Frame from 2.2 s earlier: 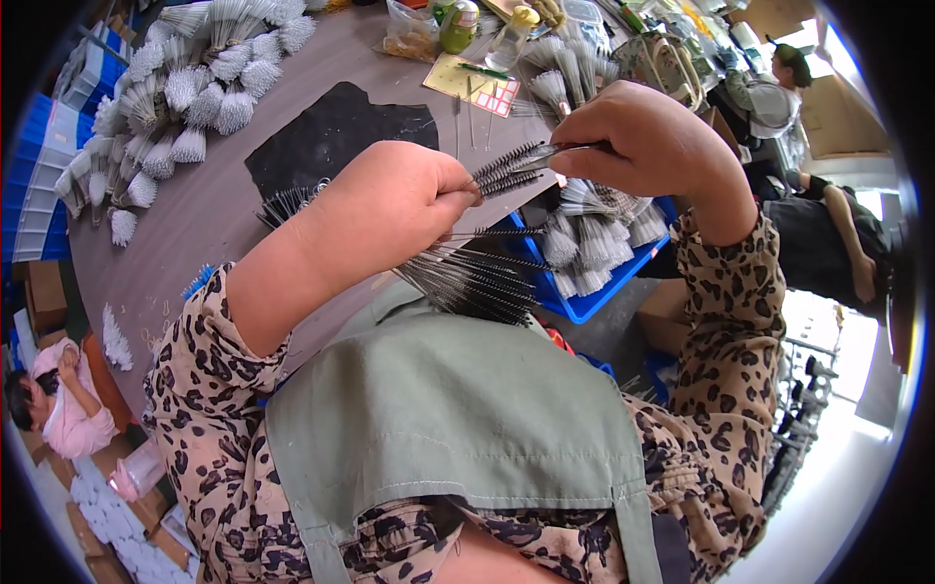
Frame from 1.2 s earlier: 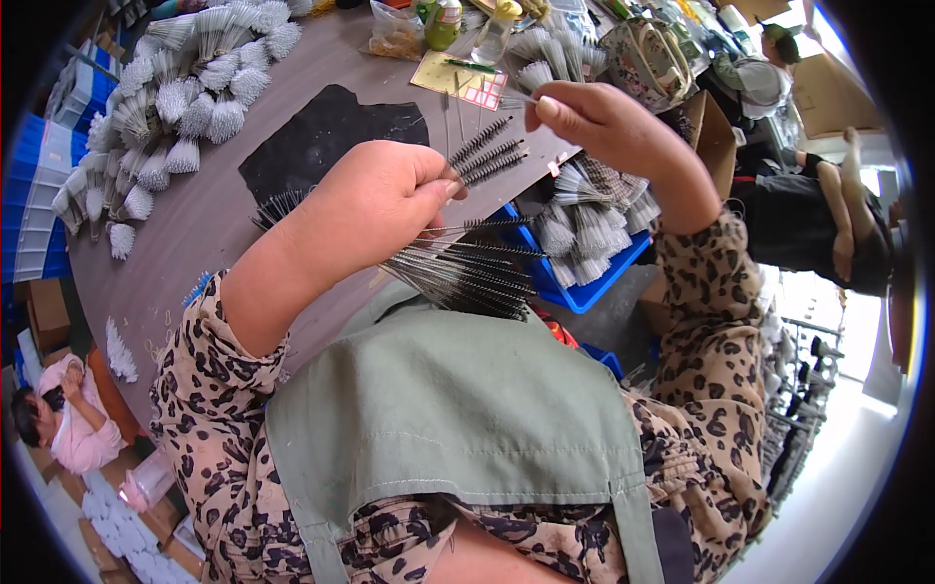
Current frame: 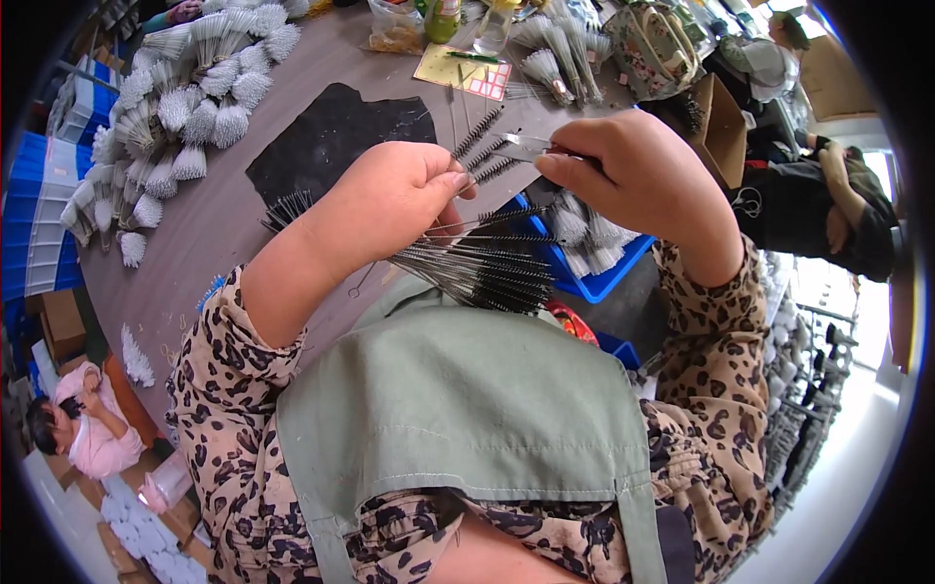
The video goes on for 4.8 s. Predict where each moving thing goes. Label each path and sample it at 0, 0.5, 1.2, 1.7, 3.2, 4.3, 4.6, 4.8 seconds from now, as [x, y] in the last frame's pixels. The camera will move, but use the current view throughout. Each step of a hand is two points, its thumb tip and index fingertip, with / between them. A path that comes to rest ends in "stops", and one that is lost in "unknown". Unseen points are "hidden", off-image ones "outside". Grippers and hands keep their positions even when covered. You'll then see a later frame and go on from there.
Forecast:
bundle of black wire brushes: [456, 263] [463, 264] [452, 261] [442, 273] [318, 195] [272, 249] [238, 238] [266, 226]
red-handled thread snips: [544, 149] [529, 161] [544, 138] [509, 202] [406, 184] [297, 244] [314, 207] [317, 191]
left hand: [462, 177]/[462, 201] [472, 179]/[470, 201] [459, 170]/[469, 192] [417, 313]/[422, 293] [340, 205]/[335, 181] [261, 286]/[255, 277] [267, 243]/[262, 225] [307, 245]/[299, 209]
right hand: [553, 160]/[575, 158] [541, 165]/[572, 170] [556, 149]/[569, 154] [523, 196]/[489, 227] [391, 206]/[381, 217] [283, 282]/[300, 257] [289, 253]/[295, 221] [294, 262]/[292, 196]

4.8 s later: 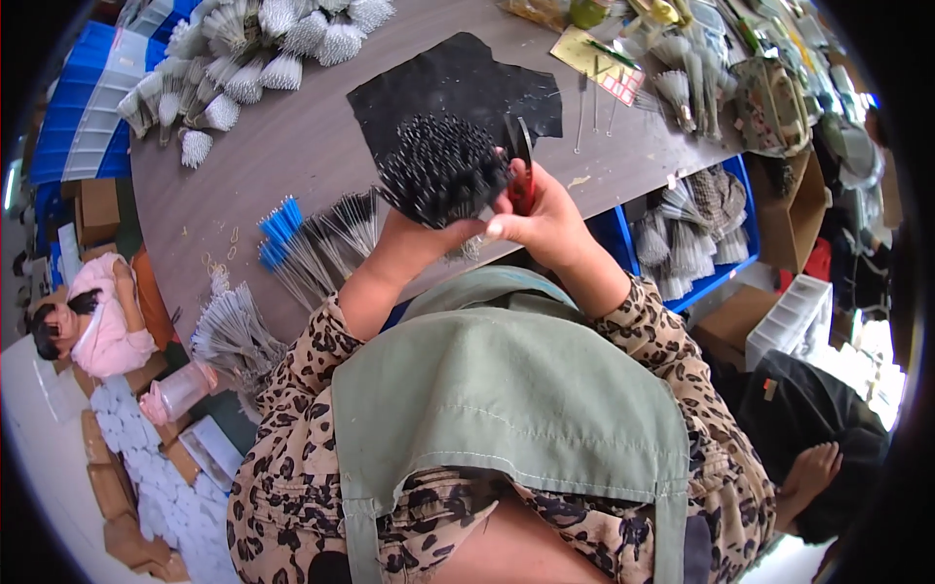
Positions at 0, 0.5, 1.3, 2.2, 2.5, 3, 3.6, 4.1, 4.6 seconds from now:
bundle of black wire brushes: [441, 178] [475, 196] [507, 206] [515, 214] [517, 202] [524, 215] [517, 220] [531, 214] [499, 212]
red-handled thread snips: [522, 166] [556, 183] [608, 197] [606, 213] [610, 180] [597, 205] [694, 144] [638, 169] [665, 151]
single black wire brush: hidden hidden hidden hidden hidden hidden [607, 165] [628, 161] [638, 172]
left hand: [488, 214]/[485, 173] [483, 209]/[497, 187] [503, 223]/[501, 187] [496, 223]/[495, 182] [499, 215]/[500, 174] [499, 222]/[507, 188] [512, 265]/[507, 220] [529, 262]/[524, 218] [499, 256]/[486, 214]
right hand: [482, 231]/[481, 157] [511, 248]/[515, 169] [573, 243]/[570, 179] [584, 218]/[591, 213] [576, 199]/[579, 197] [574, 218]/[580, 201] [656, 143]/[651, 144] [598, 182]/[587, 183] [652, 147]/[637, 138]

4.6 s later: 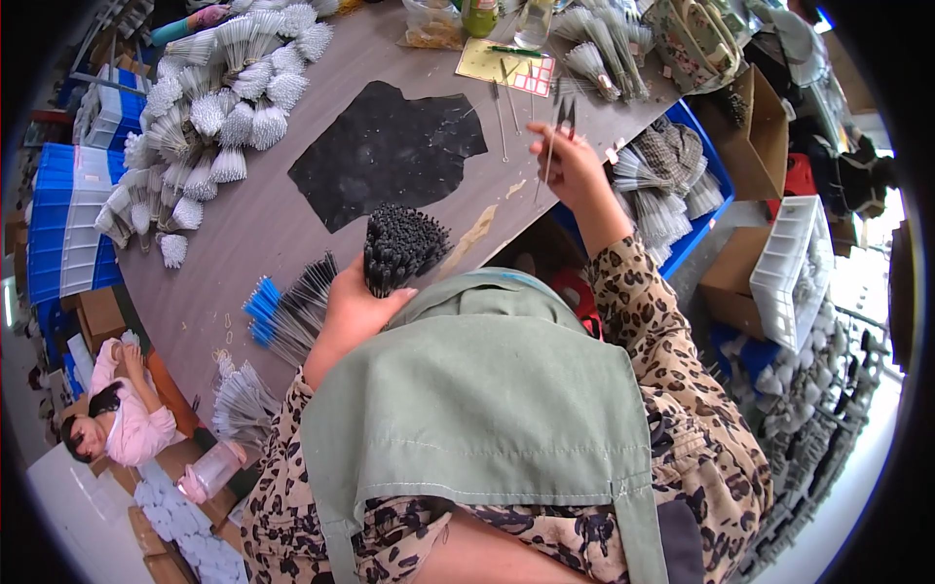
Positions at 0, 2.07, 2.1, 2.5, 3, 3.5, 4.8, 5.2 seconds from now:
red-handled thread snips: [564, 128] [473, 196] [473, 195] [484, 205] [489, 194] [495, 181] [577, 61] [519, 70]
single black wire brush: [546, 161] [490, 123] stops
single black wire brush: hidden hidden hidden hidden hidden [460, 217] [538, 111] [505, 135]
left hand: [410, 292]/[391, 256] [427, 286]/[419, 245] [426, 288]/[417, 249] [424, 295]/[410, 261] [431, 298]/[417, 238] [434, 303]/[422, 231] [415, 293]/[401, 247] [392, 277]/[378, 239]
right hand: [547, 131]/[531, 127] [450, 223]/[447, 215] [449, 226]/[447, 219] [466, 231]/[459, 221] [468, 223]/[469, 215] [479, 230]/[475, 215] [554, 63]/[553, 66] [496, 85]/[496, 88]

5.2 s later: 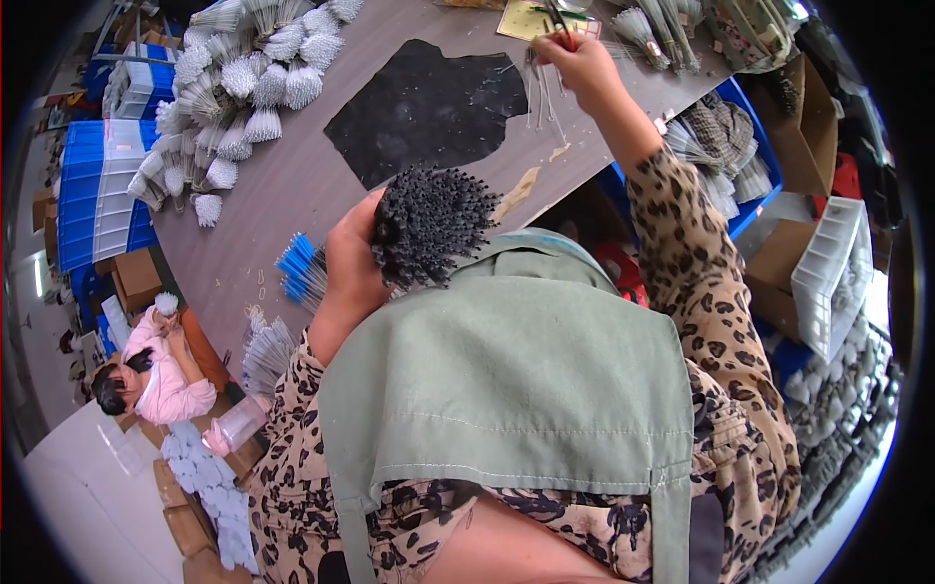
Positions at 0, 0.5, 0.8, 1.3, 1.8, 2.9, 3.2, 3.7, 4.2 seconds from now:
bundle of black wire brushes: [430, 226] [418, 220] [424, 217] [428, 214] [432, 217] [417, 211] [403, 215] [402, 196] [410, 187]
red-handled thread snips: [562, 29] [524, 150] [525, 149] [521, 147] [517, 146] [536, 152] [516, 145] [511, 152] [503, 178]
left hand: [421, 236]/[408, 196] [393, 219]/[378, 182] [390, 215]/[377, 179] [385, 217]/[377, 180] [387, 217]/[383, 180] [419, 237]/[405, 203] [412, 236]/[401, 198] [430, 222]/[423, 183] [438, 225]/[421, 196]
right hand: [538, 44]/[539, 47] [485, 192]/[481, 187] [482, 187]/[484, 180] [475, 182]/[472, 180] [473, 183]/[476, 182] [492, 196]/[488, 188] [462, 199]/[470, 173] [455, 217]/[464, 172] [455, 207]/[454, 193]

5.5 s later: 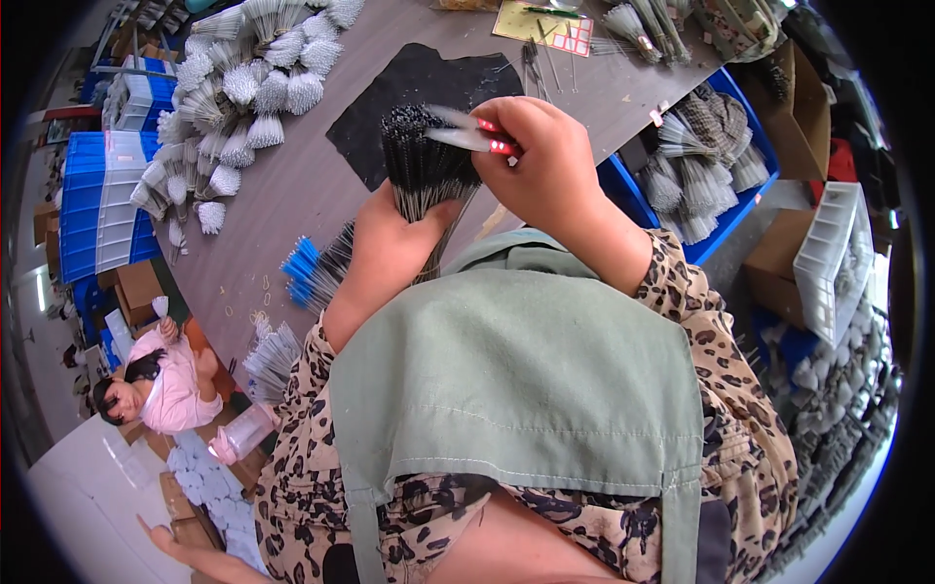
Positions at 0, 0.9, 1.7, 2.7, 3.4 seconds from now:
bundle of black wire brushes: [428, 178] [360, 221] [300, 376] [317, 518] [339, 499]
red-handled thread snips: [479, 136] [417, 133] [303, 252] [258, 368] [324, 385]
left hand: [452, 207]/[438, 181] [398, 251]/[370, 222] [356, 428]/[314, 364] [354, 554]/[305, 486] [374, 534]/[327, 471]
right hand: [490, 142]/[481, 120] [373, 167]/[366, 159] [322, 314]/[322, 297] [301, 409]/[304, 383] [333, 401]/[336, 396]

